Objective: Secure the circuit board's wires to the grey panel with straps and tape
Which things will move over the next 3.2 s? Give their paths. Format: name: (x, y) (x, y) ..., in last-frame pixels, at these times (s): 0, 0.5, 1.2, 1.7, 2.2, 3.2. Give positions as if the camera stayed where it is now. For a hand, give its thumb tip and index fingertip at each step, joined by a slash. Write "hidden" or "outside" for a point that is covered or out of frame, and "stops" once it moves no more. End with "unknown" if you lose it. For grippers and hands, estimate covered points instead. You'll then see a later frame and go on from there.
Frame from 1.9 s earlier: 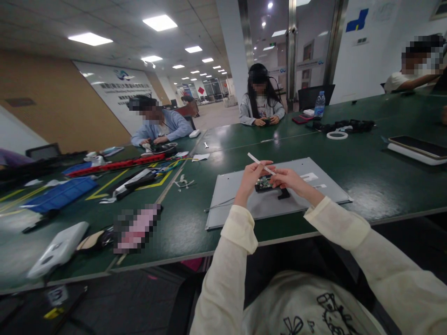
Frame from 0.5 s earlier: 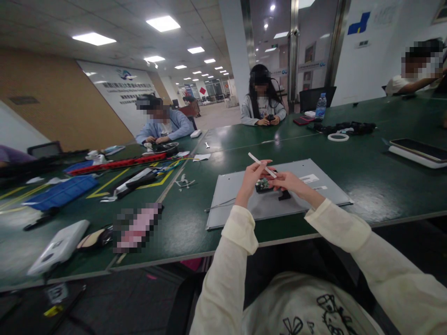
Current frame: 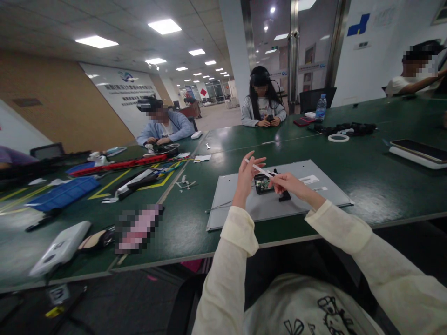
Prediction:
white tape strip: (260, 169) (265, 170) (264, 166) (279, 168) (285, 179) (286, 189)
left hand: (254, 158)/(255, 152) (250, 158)/(249, 154) (259, 162)/(261, 163) (264, 165)/(265, 169) (275, 176)/(276, 177) (278, 191)/(278, 181)
right hand: (269, 178)/(271, 189) (274, 170)/(278, 185) (274, 172)/(276, 184) (283, 169)/(286, 179) (289, 174)/(300, 187) (290, 186)/(299, 191)

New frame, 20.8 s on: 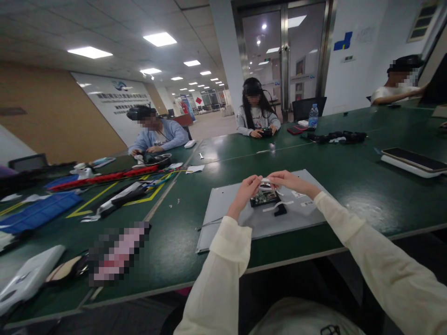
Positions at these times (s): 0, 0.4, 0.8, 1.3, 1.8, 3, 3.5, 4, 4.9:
white tape roll: (266, 181) (267, 182) (265, 186) (265, 181) (275, 177) (274, 176) (278, 178) (283, 179) (285, 178)
left hand: (262, 175)/(257, 184) (260, 184)/(258, 187) (263, 187)/(262, 189) (255, 177)/(255, 175) (265, 185)/(265, 184) (260, 186)/(264, 187) (262, 186)/(264, 188) (249, 182)/(252, 184) (245, 180)/(247, 181)
right hand: (270, 179)/(270, 185) (276, 182)/(277, 190) (276, 187)/(277, 194) (275, 185)/(270, 186) (273, 188)/(270, 185) (272, 190)/(270, 186) (274, 184)/(274, 181) (277, 181)/(277, 183) (281, 178)/(279, 181)

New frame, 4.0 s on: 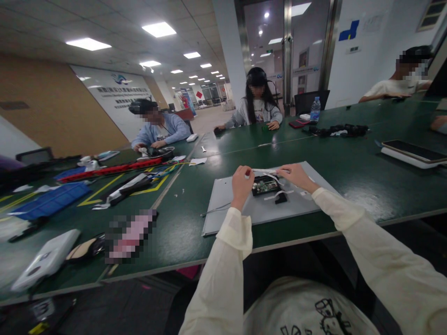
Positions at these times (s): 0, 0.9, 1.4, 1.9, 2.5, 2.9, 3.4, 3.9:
white tape roll: (283, 170) (284, 170) (282, 165) (289, 156) (276, 162) stops
left hand: (250, 173)/(253, 174) (246, 171)/(248, 172) (246, 171)/(247, 173) (242, 170)/(245, 172) (268, 178)/(267, 169) (270, 180)/(269, 178) stops
right hand: (278, 172)/(277, 174) (281, 169)/(279, 173) (280, 169)/(279, 173) (283, 165)/(281, 162) (274, 176)/(271, 173) stops

